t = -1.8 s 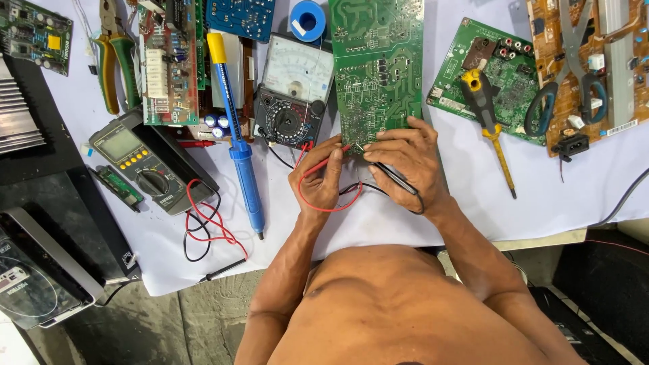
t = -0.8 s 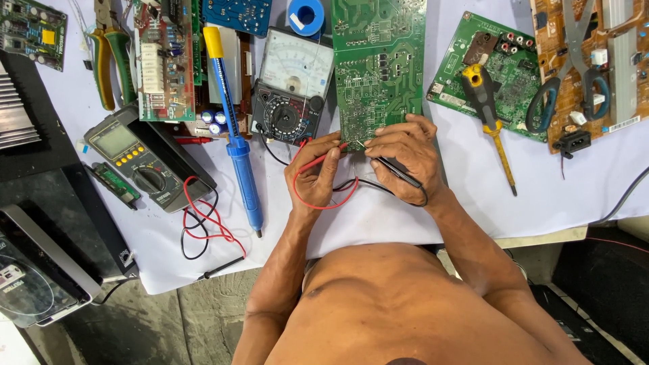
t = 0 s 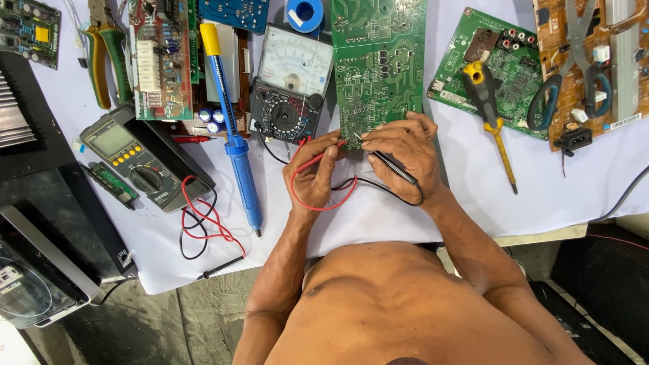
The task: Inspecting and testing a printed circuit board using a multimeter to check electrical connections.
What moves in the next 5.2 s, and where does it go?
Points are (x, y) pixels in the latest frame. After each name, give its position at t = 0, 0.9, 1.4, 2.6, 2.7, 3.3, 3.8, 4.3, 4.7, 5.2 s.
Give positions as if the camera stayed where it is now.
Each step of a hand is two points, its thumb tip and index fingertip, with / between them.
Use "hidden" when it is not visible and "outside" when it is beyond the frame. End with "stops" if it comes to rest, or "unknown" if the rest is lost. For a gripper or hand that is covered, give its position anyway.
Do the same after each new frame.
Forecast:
red multimeter probe: (320, 156) (319, 158) (318, 158) (317, 155) (317, 155) (317, 154) (323, 148) (327, 143) (329, 141) (331, 138)
black multimeter probe: (390, 164) (393, 164) (387, 166) (382, 165) (381, 163) (381, 160) (387, 150) (390, 147) stops
left hand: (338, 149)/(338, 144) (337, 151)/(338, 144) (333, 149)/(336, 145) (326, 147)/(329, 141) (328, 146)/(330, 140) (334, 145)/(334, 139) (341, 139)/(339, 133) (342, 134)/(339, 127) (343, 132)/(339, 123) (344, 128)/(339, 116)
right hand: (368, 154)/(361, 148) (369, 157)/(364, 152) (361, 154)/(357, 149) (359, 156)/(354, 148) (358, 155)/(353, 147) (358, 151)/(353, 141) (363, 140)/(359, 131) (366, 135)/(360, 128) (372, 132)/(365, 122) (364, 131)/(358, 121)

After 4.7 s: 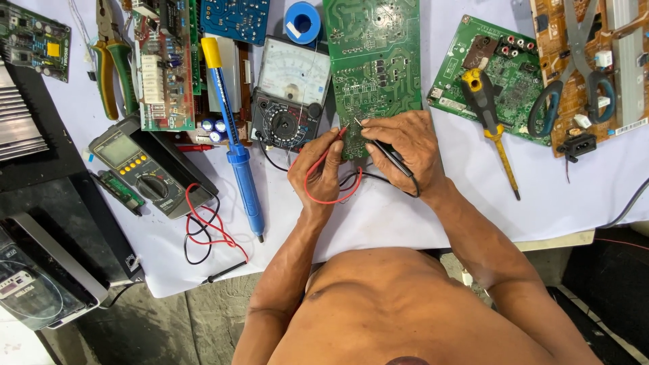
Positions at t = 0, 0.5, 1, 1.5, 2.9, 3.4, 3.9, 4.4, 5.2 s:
left hand: (340, 142)/(336, 133) (341, 138)/(336, 126) (348, 135)/(343, 124) (351, 134)/(345, 122) (348, 138)/(346, 127) (348, 137)/(346, 126) (337, 142)/(337, 133) (344, 138)/(343, 127) (350, 140)/(348, 131)

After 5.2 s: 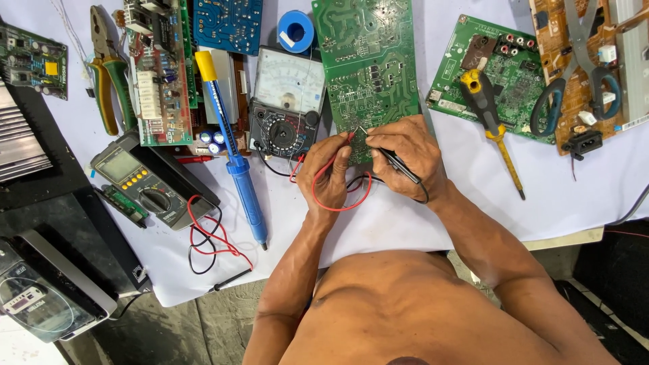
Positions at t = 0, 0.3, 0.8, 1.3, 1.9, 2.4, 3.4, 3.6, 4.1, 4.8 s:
red multimeter probe: (335, 156) (334, 155) (334, 155) (335, 151) (335, 150) (333, 151) (326, 153) (328, 152) (323, 154) (318, 160)
black multimeter probe: (396, 161) (397, 161) (394, 160) (390, 157) (387, 156) (389, 155) (383, 155) (382, 153) (383, 158) (378, 166)
left hand: (348, 147)/(346, 138) (348, 147)/(346, 137) (347, 147)/(344, 135) (348, 142)/(342, 129) (348, 141)/(340, 127) (348, 141)/(340, 125) (338, 142)/(333, 127) (341, 141)/(335, 126) (334, 144)/(332, 132) (328, 150)/(327, 140)
right hand: (374, 148)/(367, 144) (375, 148)/(369, 144) (372, 147)/(367, 143) (369, 143)/(364, 136) (367, 142)/(363, 133) (367, 140)/(362, 131) (359, 143)/(355, 134) (358, 141)/(354, 130) (359, 147)/(355, 138) (357, 152)/(352, 144)

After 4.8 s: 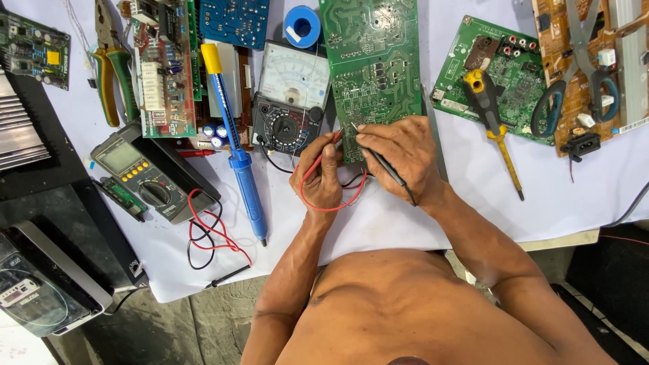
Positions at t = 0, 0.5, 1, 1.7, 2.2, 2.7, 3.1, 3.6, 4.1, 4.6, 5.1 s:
black multimeter probe: (382, 162) (374, 163) (376, 161) (377, 162) (379, 167) (378, 176) (379, 178) (381, 172) (389, 173) (385, 175) (382, 170)
right hand: (362, 148)/(357, 140) (349, 147)/(345, 139) (354, 149)/(348, 141) (354, 149)/(348, 143) (355, 156)/(351, 151) (353, 165)/(352, 157) (355, 170)/(354, 161) (354, 170)/(359, 163) (362, 168)/(359, 159) (360, 168)/(360, 159) (359, 160)/(357, 154)

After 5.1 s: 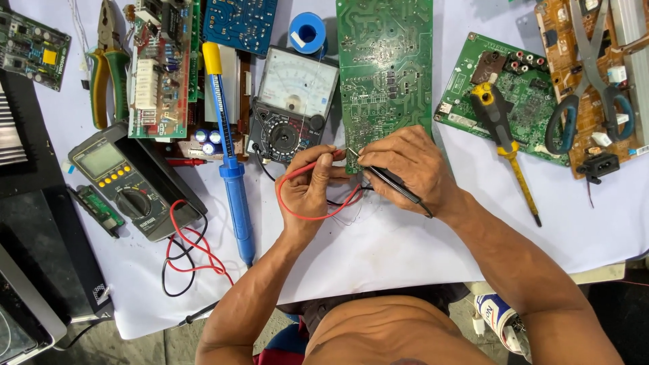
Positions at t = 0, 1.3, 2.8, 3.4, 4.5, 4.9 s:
black multimeter probe: (388, 180) (400, 186) (399, 180) (400, 178) (395, 171) (396, 170)

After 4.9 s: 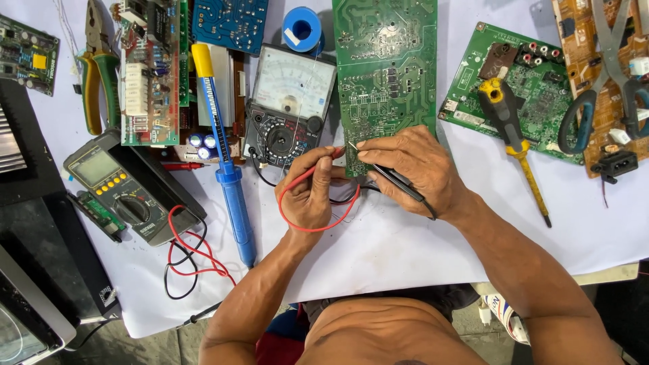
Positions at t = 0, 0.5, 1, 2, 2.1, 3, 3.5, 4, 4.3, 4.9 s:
red multimeter probe: (313, 169) (313, 169) (317, 163) (314, 159) (314, 158) (314, 155) stops
black multimeter probe: (393, 177) (391, 176) (384, 166) (389, 166) (388, 166) (390, 160) stops
left hand: (327, 158)/(332, 151) (328, 158)/(329, 148) (334, 149)/(332, 140) (325, 146)/(328, 136) (324, 146)/(327, 136) (326, 141)/(329, 130) stops
right hand: (368, 171)/(359, 160) (366, 167)/(358, 156) (358, 157)/(351, 144) (360, 156)/(354, 146) (361, 157)/(353, 147) (362, 149)/(354, 139) stops

